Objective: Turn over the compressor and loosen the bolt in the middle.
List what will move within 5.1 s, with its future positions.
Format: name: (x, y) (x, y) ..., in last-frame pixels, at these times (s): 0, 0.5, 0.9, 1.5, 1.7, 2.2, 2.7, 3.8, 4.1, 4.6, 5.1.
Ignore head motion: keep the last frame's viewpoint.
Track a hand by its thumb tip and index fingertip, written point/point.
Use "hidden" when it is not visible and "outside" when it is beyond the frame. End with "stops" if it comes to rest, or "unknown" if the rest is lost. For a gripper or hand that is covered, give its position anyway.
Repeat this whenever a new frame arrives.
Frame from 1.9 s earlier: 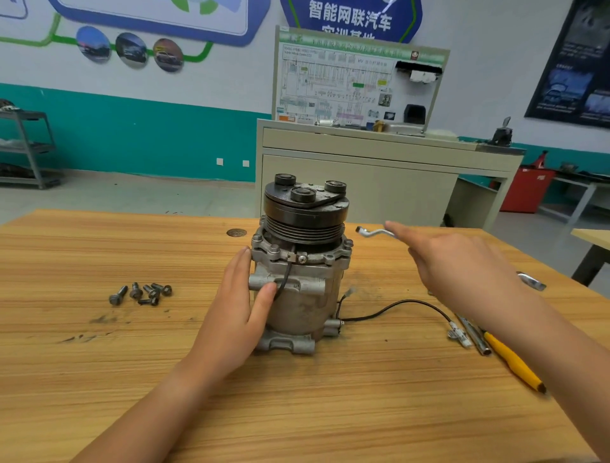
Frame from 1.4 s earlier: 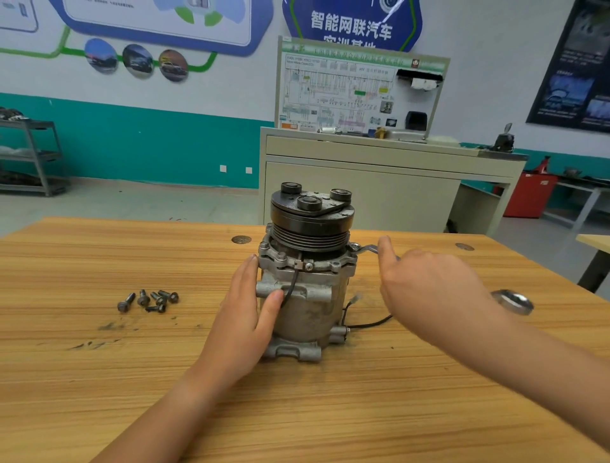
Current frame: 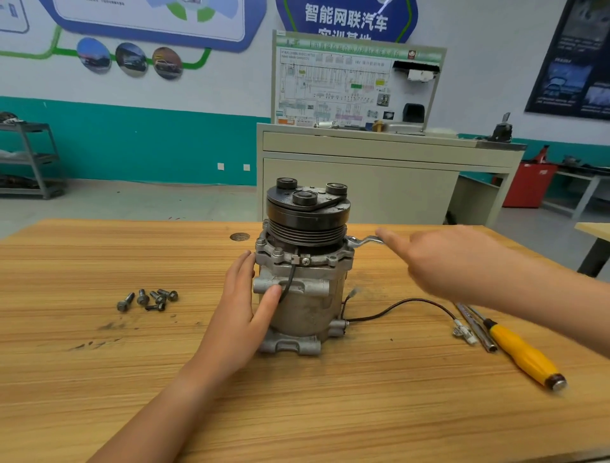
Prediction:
silver offset ring wrench: (424, 248) (378, 207) (436, 263) (424, 231) (369, 218) (442, 266) (427, 258) (435, 261) (437, 246) (434, 253) (438, 247)
right hand: (408, 247)/(366, 210) (377, 213)/(365, 198) (427, 259)/(377, 209) (417, 242)/(380, 217) (387, 222)/(369, 220) (424, 260)/(388, 223) (403, 250)/(372, 214) (414, 252)/(389, 237) (417, 244)/(395, 235) (421, 249)/(390, 233) (418, 247)/(397, 242)

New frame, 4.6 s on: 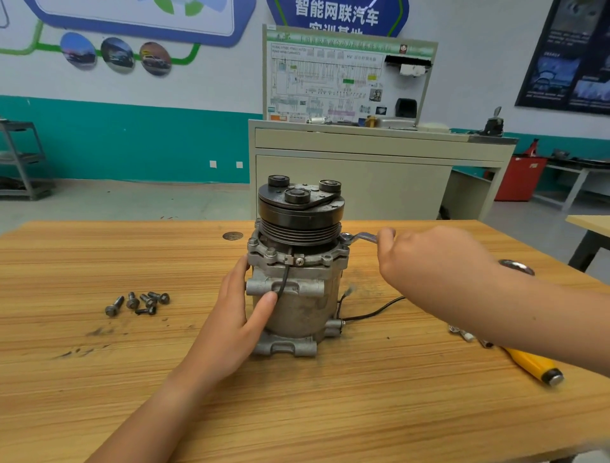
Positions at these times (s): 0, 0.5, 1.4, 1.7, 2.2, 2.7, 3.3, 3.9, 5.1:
silver offset ring wrench: (431, 250) (435, 244) (407, 225) (429, 262) (425, 236) (378, 217) (420, 265) (421, 224) (375, 238)
short steel bolt: (346, 239) (345, 240) (347, 242) (346, 240) (347, 240) (346, 240) (346, 240) (346, 238) (331, 246)
left hand: (274, 293)/(249, 246) (274, 294)/(251, 246) (274, 295)/(251, 245) (272, 294)/(246, 246) (273, 293)/(248, 247) (272, 294)/(248, 251) (273, 296)/(248, 251) (276, 277)/(236, 236) (244, 258)/(225, 223)
right hand: (417, 246)/(386, 230) (414, 244)/(393, 239) (389, 229)/(381, 196) (404, 251)/(367, 213) (393, 231)/(361, 208) (370, 219)/(361, 203) (401, 260)/(368, 208) (410, 234)/(387, 217) (365, 225)/(349, 236)

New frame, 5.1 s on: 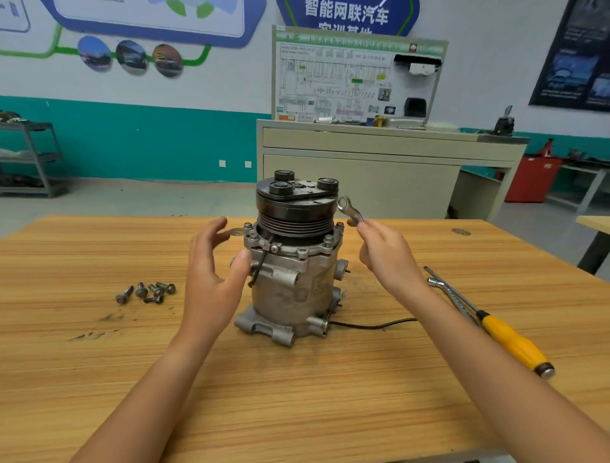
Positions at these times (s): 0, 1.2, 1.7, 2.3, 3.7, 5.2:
silver offset ring wrench: (370, 232) (415, 246) (380, 212) (418, 250) (405, 251) (362, 215)
left hand: (244, 249)/(227, 216) (253, 263)/(246, 234) (252, 264)/(246, 233) stops
right hand: (360, 219)/(346, 230) (391, 240)/(373, 228) (383, 219)/(360, 210) (390, 242)/(357, 210) (385, 245)/(359, 214) (374, 219)/(359, 212)

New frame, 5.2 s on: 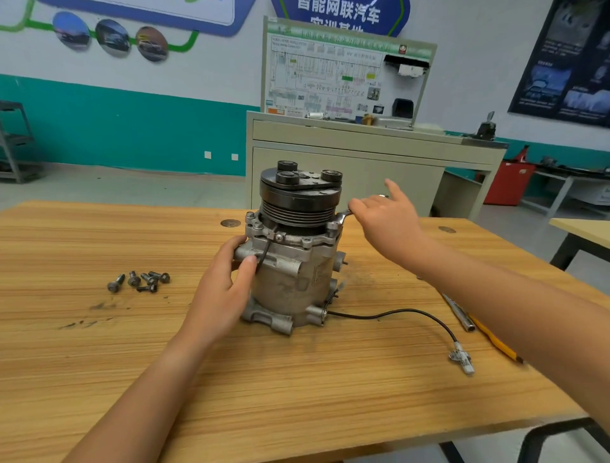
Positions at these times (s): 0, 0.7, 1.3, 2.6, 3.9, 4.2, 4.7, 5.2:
silver offset ring wrench: (361, 208) (412, 249) (413, 247) (408, 249) (415, 246) (417, 241) (400, 204) (400, 187)
right hand: (374, 212)/(359, 206) (399, 242)/(370, 205) (379, 240)/(353, 201) (394, 247)/(357, 200) (403, 244)/(362, 203) (398, 238)/(355, 196) (384, 207)/(351, 190) (388, 197)/(384, 168)

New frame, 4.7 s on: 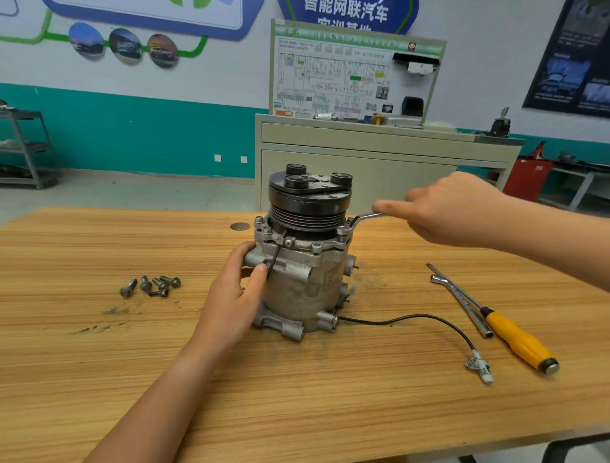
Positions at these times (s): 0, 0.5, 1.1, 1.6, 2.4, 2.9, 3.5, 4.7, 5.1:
silver offset ring wrench: (413, 207) (413, 190) (403, 256) (429, 246) (430, 242) (413, 218) (430, 246) (419, 247) (407, 211)
right hand: (396, 210)/(361, 193) (400, 200)/(395, 170) (400, 253)/(360, 211) (425, 246)/(385, 201) (422, 241)/(383, 211) (403, 213)/(376, 202) (405, 233)/(384, 206) (402, 242)/(375, 207) (397, 211)/(380, 204)

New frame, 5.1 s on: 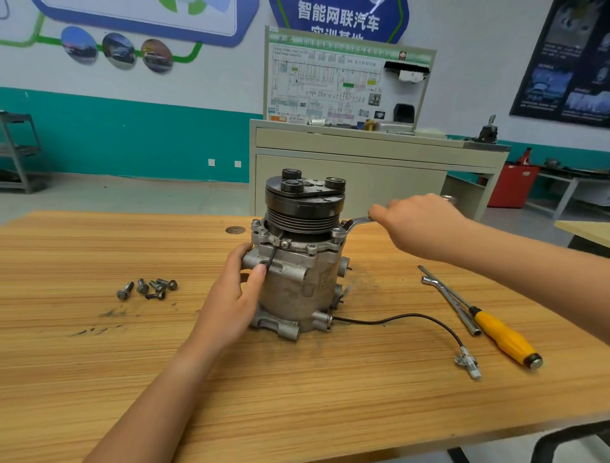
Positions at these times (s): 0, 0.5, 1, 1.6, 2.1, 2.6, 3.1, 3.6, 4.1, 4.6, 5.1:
silver offset ring wrench: (397, 214) (426, 217) (395, 283) (388, 288) (393, 286) (366, 230) (375, 262) (404, 276) (409, 271) (407, 265) (403, 238)
short steel bolt: (338, 233) (336, 235) (341, 237) (117, 315) (135, 309) stops
left hand: (261, 262)/(255, 236) (271, 244)/(265, 218) (346, 220)/(349, 227) (124, 320)/(129, 312) (307, 259)/(237, 214) (318, 268)/(252, 224) (274, 267)/(253, 221) (297, 243)/(269, 211) (285, 240)/(265, 216) (281, 235)/(257, 212) (294, 262)/(260, 223)
right hand: (389, 214)/(372, 208) (415, 219)/(407, 221) (379, 267)/(370, 261) (377, 283)/(368, 277) (384, 283)/(376, 286) (361, 220)/(349, 221) (366, 249)/(349, 246) (384, 276)/(369, 251) (398, 260)/(351, 219) (411, 263)/(354, 215) (391, 240)/(363, 217)

